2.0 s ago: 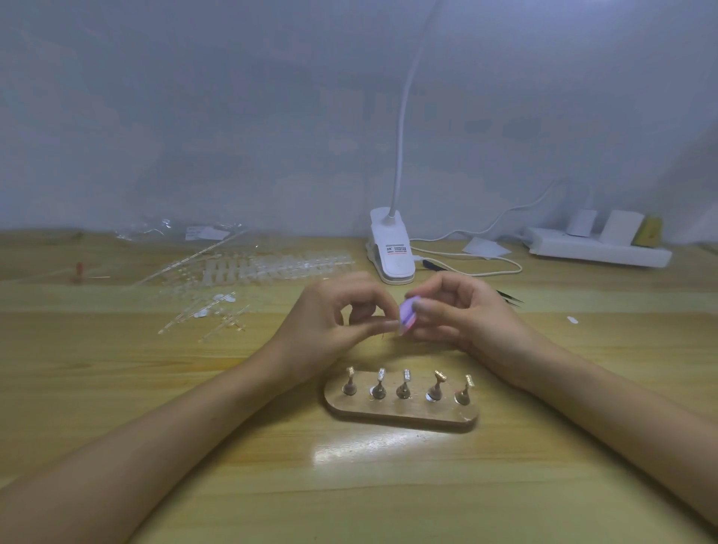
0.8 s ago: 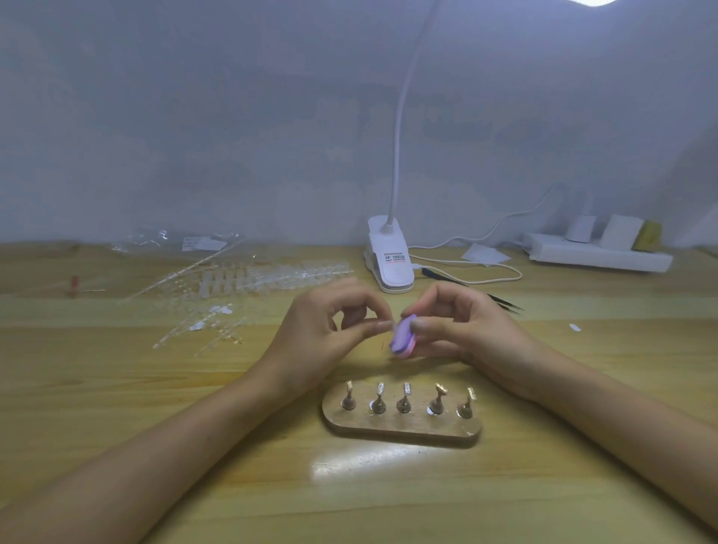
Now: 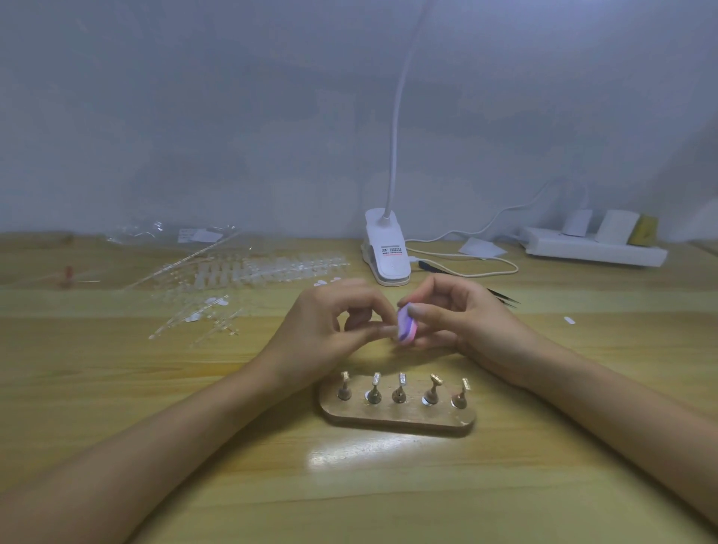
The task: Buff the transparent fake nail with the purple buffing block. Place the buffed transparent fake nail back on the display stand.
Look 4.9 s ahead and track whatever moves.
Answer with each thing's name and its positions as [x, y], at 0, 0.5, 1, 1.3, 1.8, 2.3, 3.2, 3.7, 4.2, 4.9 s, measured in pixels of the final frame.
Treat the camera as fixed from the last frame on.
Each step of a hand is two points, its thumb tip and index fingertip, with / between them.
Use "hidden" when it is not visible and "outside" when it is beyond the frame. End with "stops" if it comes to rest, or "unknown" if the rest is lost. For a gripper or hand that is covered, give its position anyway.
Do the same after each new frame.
purple buffing block: [406, 324] [405, 309] [397, 328] [395, 324] [407, 302] [396, 325] [397, 317] [394, 332] [398, 321] [413, 343]
transparent fake nail: [398, 329] [391, 316] [390, 313] [389, 315] [392, 318] [392, 316] [390, 315] [393, 318] [390, 314] [416, 301]
left hand: [394, 327]/[392, 328] [390, 314]/[384, 314] [390, 312]/[384, 314] [388, 313]/[382, 315] [389, 314]/[382, 316] [390, 316]/[383, 316] [387, 313]/[382, 313] [392, 313]/[387, 314] [390, 309]/[385, 310] [423, 310]/[415, 313]
right hand: [408, 308]/[407, 305] [411, 307]/[410, 303] [403, 313]/[405, 308] [403, 311]/[406, 306] [413, 300]/[414, 296] [403, 311]/[407, 306] [404, 312]/[407, 307] [399, 319]/[404, 309] [405, 309]/[396, 290] [420, 325]/[408, 280]

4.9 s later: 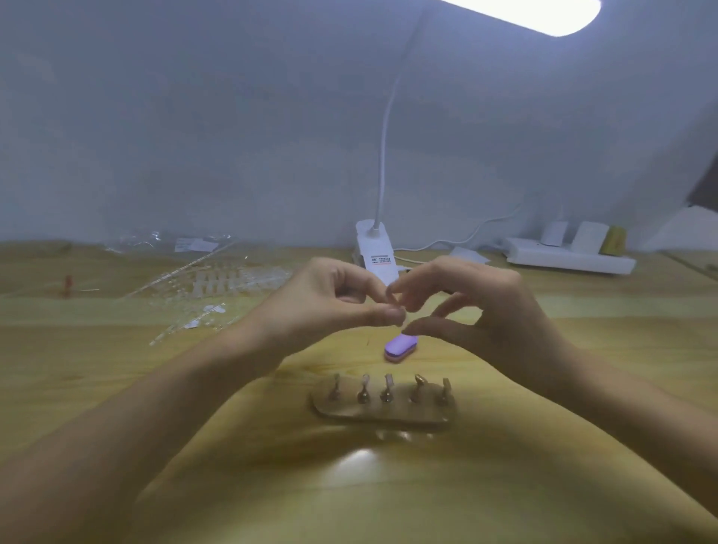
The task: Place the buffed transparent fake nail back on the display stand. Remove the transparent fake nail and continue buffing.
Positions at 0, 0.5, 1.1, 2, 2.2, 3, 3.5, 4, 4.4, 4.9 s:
transparent fake nail: [402, 308] [464, 355] [447, 382] [441, 376] [442, 378] [445, 386] stops
transparent fake nail: hidden hidden hidden hidden hidden hidden [382, 313] [387, 293] [389, 291] [377, 299]
left hand: [407, 317]/[400, 320] [478, 353]/[461, 354] [467, 383]/[461, 310] [452, 379]/[458, 311] [465, 395]/[466, 295] [363, 327]/[362, 307] [360, 312]/[356, 309] [361, 295]/[361, 297] [367, 304]/[373, 287] [373, 303]/[376, 290]
right hand: [405, 330]/[394, 290] [460, 367]/[459, 349] [442, 396]/[449, 389] [437, 376]/[455, 367] [434, 376]/[455, 368] [375, 330]/[379, 310] [386, 316]/[385, 307] [391, 296]/[402, 296] [395, 284]/[399, 288] [382, 307]/[390, 303]

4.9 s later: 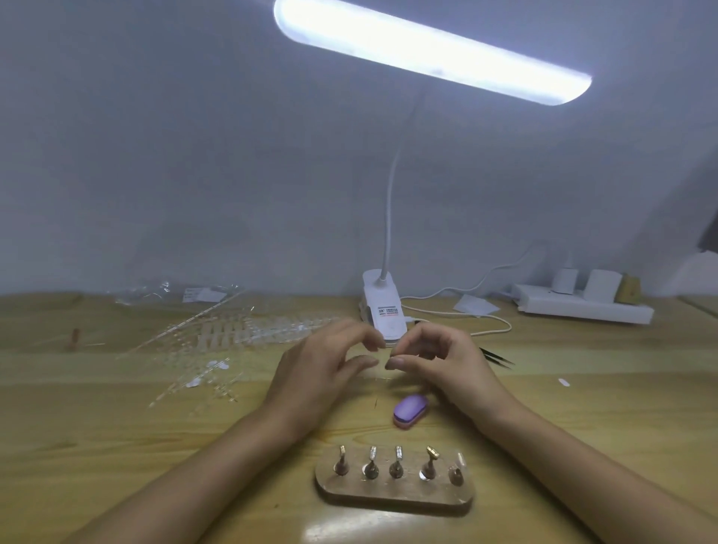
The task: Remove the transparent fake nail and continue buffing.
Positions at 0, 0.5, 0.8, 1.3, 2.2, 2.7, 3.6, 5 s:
purple buffing block: [409, 409] [409, 409] [408, 408] [379, 376] [380, 378] [390, 363] [385, 369] [391, 367]
transparent fake nail: [385, 356] [373, 350] [381, 370] [376, 365] [382, 372] [379, 364] [379, 366] [381, 370]
left hand: [380, 361]/[384, 346] [372, 351]/[358, 355] [384, 371]/[373, 371] [378, 367]/[368, 371] [382, 367]/[378, 369] [379, 361]/[375, 366] [380, 366]/[377, 371] [379, 370]/[374, 374]
right hand: [390, 364]/[399, 360] [392, 350]/[387, 343] [406, 414]/[400, 397] [381, 377]/[374, 365] [386, 371]/[386, 366] [393, 361]/[393, 359] stops

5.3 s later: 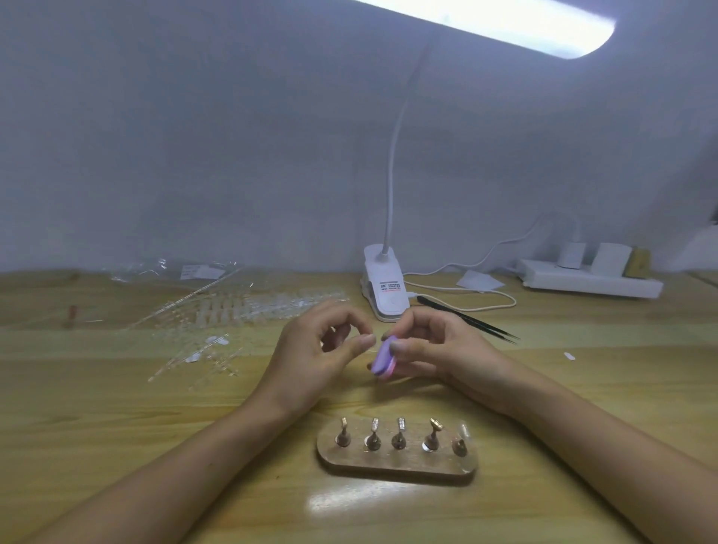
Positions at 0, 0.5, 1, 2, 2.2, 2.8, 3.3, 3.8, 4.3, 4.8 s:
purple buffing block: [384, 358] [389, 349] [395, 337] [384, 350] [386, 351] [380, 367] [378, 367] [382, 363] [391, 337] [388, 349]
transparent fake nail: [376, 338] [384, 345] [388, 350] [381, 341] [381, 343] [381, 339] [382, 342] [385, 345] [381, 343] [380, 341]
left hand: [375, 337]/[371, 343] [382, 344]/[377, 348] [386, 349]/[380, 349] [378, 343]/[372, 345] stops

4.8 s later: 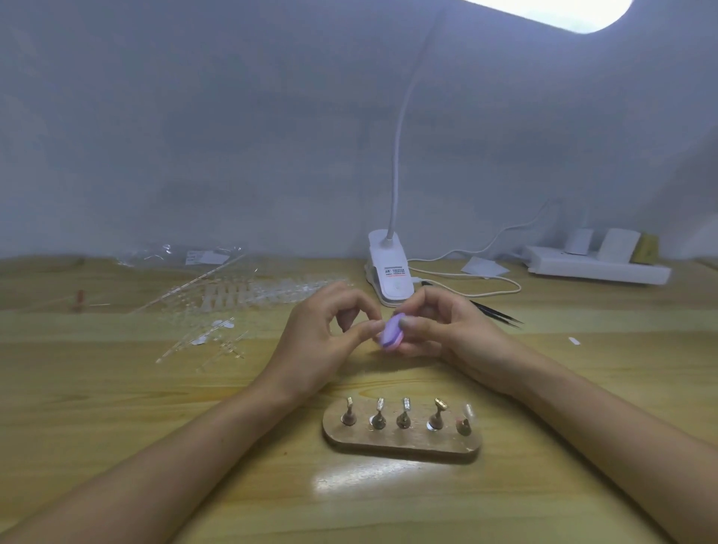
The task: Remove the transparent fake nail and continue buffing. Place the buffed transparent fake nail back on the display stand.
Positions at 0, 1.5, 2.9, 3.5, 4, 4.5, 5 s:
purple buffing block: [393, 331] [397, 323] [412, 354] stops
transparent fake nail: [385, 324] [388, 330] [382, 317] [362, 253] [353, 391] [344, 407] [350, 402]
left hand: [383, 324]/[376, 328] [386, 326]/[379, 329] [386, 314]/[378, 326] [365, 253]/[380, 278] [336, 411]/[358, 355] [361, 412]/[359, 340] [363, 414]/[355, 337]
right hand: [398, 323]/[401, 319] [400, 319]/[404, 314] [416, 317]/[420, 302] [350, 265]/[364, 256] [347, 404]/[359, 384] [335, 419]/[348, 402] [355, 368]/[357, 375]

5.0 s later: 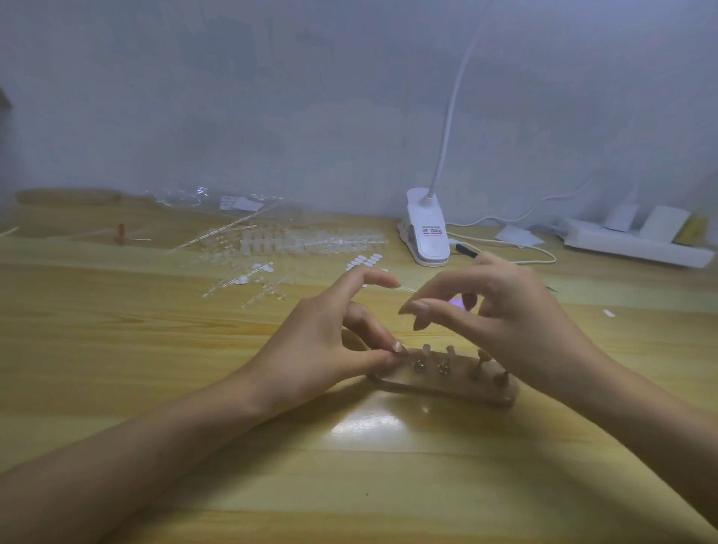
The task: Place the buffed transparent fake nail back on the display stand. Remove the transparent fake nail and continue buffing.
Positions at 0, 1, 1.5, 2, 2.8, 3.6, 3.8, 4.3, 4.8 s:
purple buffing block: [457, 302] [457, 302] [457, 302] [457, 302] [457, 302] [434, 286] [433, 284] [429, 291] [431, 294]
transparent fake nail: hidden [418, 283] [414, 287] [426, 263] [427, 283] [423, 275] [419, 277] [426, 268] [428, 273]
left hand: [407, 358]/[404, 286] [416, 290]/[410, 277] [412, 291]/[406, 271] [410, 290]/[411, 262] [424, 285]/[424, 279] [425, 275]/[421, 277] [422, 278]/[413, 279] [429, 270]/[422, 272] [433, 276]/[425, 276]
right hand: [415, 309]/[408, 320] [421, 292]/[424, 279] [417, 285]/[419, 287] [430, 256]/[431, 266] [429, 284]/[444, 252] [430, 289]/[435, 282] [431, 283]/[428, 279] stops

